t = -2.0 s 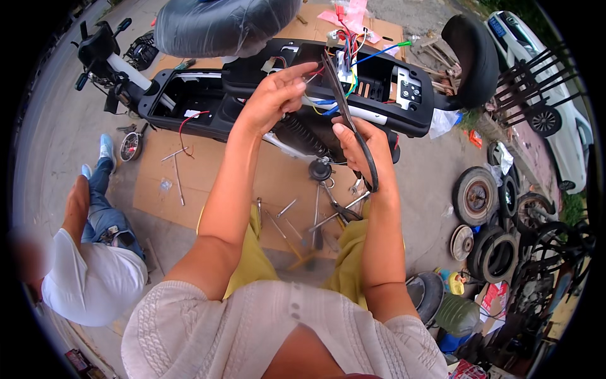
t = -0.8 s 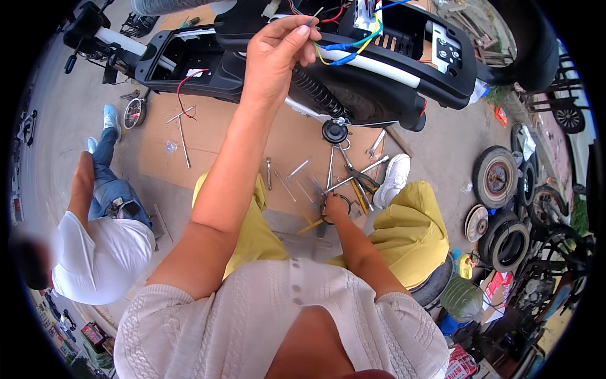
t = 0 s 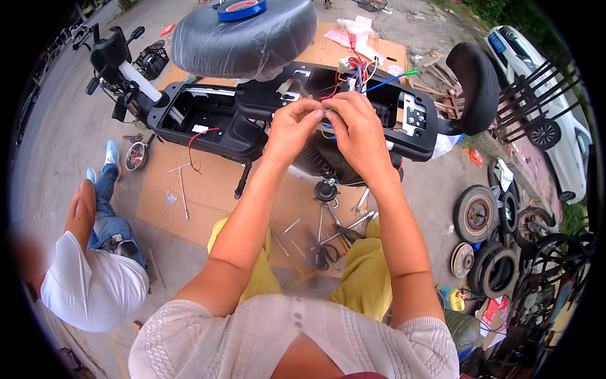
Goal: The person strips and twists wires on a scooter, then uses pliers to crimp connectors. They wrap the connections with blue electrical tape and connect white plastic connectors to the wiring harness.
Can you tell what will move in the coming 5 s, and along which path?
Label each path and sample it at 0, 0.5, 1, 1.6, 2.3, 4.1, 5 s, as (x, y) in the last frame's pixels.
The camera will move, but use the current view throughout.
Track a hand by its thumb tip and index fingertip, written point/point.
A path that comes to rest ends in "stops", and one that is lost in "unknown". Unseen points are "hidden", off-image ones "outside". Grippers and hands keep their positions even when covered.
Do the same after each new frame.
left hand: (321, 113)/(323, 110) (324, 113)/(324, 111) (331, 121)/(328, 116) (332, 122)/(329, 117) (331, 121)/(329, 116) (326, 116)/(323, 111) (328, 114)/(332, 112)
right hand: (333, 114)/(329, 104) (336, 112)/(337, 107) (349, 117)/(346, 110) (349, 117)/(345, 113) (348, 118)/(342, 111) (335, 117)/(334, 117) (340, 112)/(335, 106)

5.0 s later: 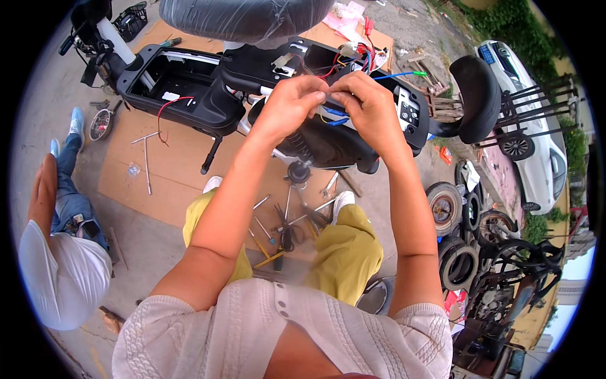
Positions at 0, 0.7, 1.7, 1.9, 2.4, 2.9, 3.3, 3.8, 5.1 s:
blue wire with green connector sleeve: (412, 73) (412, 73) (412, 73) (412, 73) (410, 71) (335, 96) (343, 98) stops
left hand: (324, 95)/(327, 94) (317, 83)/(319, 84) (318, 95)/(317, 94) (312, 91)/(312, 88) (310, 85)/(312, 81) (316, 90)/(316, 85) (327, 93)/(326, 88) (324, 97)/(318, 90) (327, 94)/(326, 86)
right hand: (339, 96)/(336, 89) (342, 72)/(338, 76) (325, 96)/(328, 96) (342, 84)/(346, 86) (408, 73)/(401, 62) (338, 101)/(338, 94) (345, 105)/(346, 96) (346, 103)/(346, 95) (345, 103)/(344, 90)

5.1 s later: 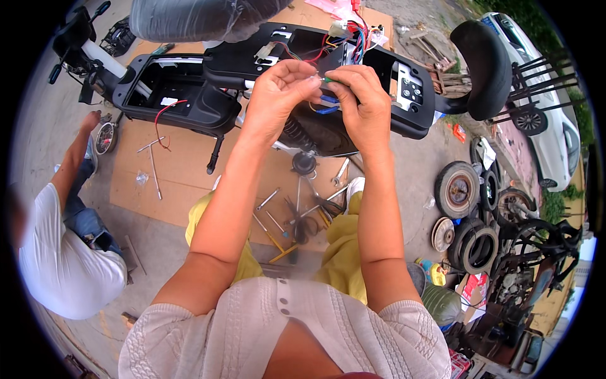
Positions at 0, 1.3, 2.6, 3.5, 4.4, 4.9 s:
blue wire with green connector sleeve: (330, 81) (333, 86) (333, 90) (338, 82) (343, 93) (342, 94)
left hand: (315, 79)/(314, 71) (318, 89)/(322, 83) (320, 89)/(323, 85) (316, 80)/(319, 77) (317, 87)/(320, 86) (319, 88)/(320, 85)
right hand: (336, 86)/(332, 72) (343, 92)/(339, 84) (339, 91)/(338, 86) (341, 87)/(338, 78) (332, 95)/(333, 90) (331, 95)/(333, 91)

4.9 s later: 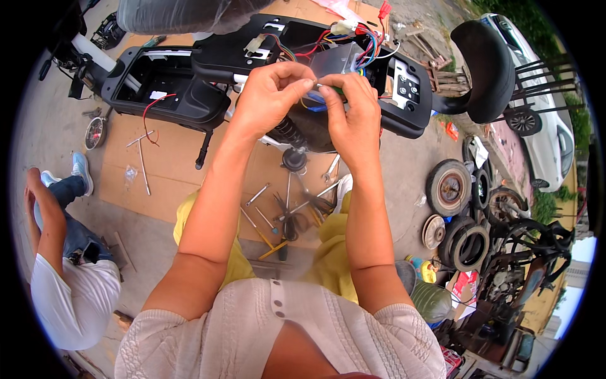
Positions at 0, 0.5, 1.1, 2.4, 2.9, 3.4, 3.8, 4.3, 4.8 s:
blue wire with green connector sleeve: (336, 91) (340, 92) (342, 89) (342, 85) (348, 86) (343, 82) (346, 85) (341, 86) (341, 91)
right hand: (324, 91)/(326, 87) (324, 91)/(326, 86) (330, 88)/(333, 82) (336, 91)/(335, 78) (342, 90)/(341, 78) (337, 86)/(337, 81) (338, 87)/(338, 80) (336, 88)/(335, 83) (338, 94)/(336, 87)

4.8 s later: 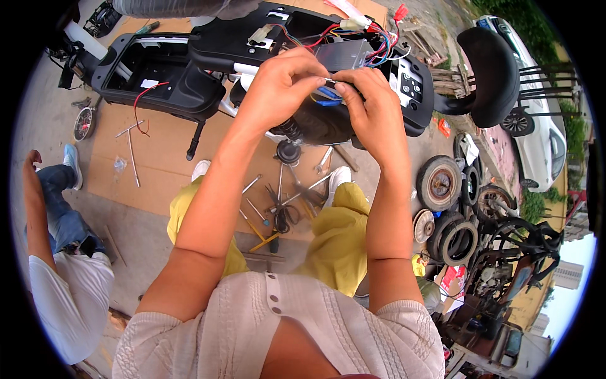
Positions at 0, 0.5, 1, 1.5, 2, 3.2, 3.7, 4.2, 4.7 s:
blue wire with green connector sleeve: (346, 85) (351, 86) (348, 80) hidden hidden (347, 61) (357, 67) hidden hidden
thin wire bundle with white plug: (294, 39) (293, 39) (292, 38) (290, 34) (278, 22) (295, 29) (298, 30) hidden hidden
left hand: (320, 82)/(324, 77) (321, 82)/(326, 76) (323, 77)/(326, 71) (318, 75)/(323, 70) (322, 42)/(324, 39) (322, 60)/(323, 57) (320, 67)/(322, 65) (328, 58)/(331, 53) (307, 52)/(305, 48)
right hand: (343, 89)/(341, 81) (343, 86)/(342, 77) (333, 75)/(336, 80) (345, 89)/(342, 81) (336, 48)/(335, 41) (347, 67)/(340, 52) (334, 2)/outside (295, 199)/(303, 197) (297, 217)/(298, 215)

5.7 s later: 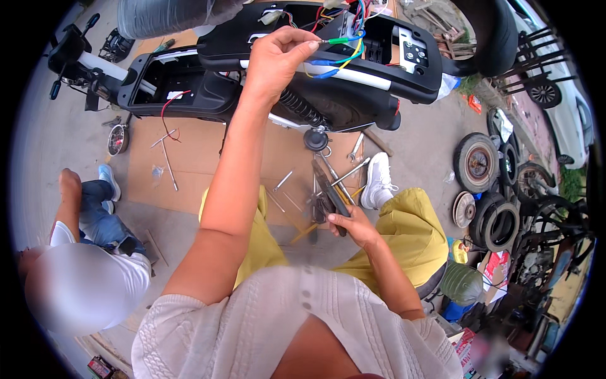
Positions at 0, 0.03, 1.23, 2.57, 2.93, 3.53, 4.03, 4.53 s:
dark-handled pliers: (332, 195) (335, 196) (346, 90) (346, 92) (347, 94) (349, 96) stops
blue wire with green connector sleeve: (347, 40) (350, 39) (363, 32) (365, 37) (366, 39) (368, 42) (371, 41) (372, 47)
left hand: (314, 45)/(316, 40) (317, 44)/(319, 39) (330, 43)/(330, 39) (332, 48)/(334, 44) (334, 49)/(336, 45) (335, 52)/(336, 47) stops
right hand: (329, 217)/(331, 220) (331, 221)/(334, 222) (341, 126)/(346, 115) (338, 126)/(345, 123) (339, 128)/(347, 126) (339, 124)/(351, 132) (345, 126)/(357, 127) (339, 129)/(351, 115)

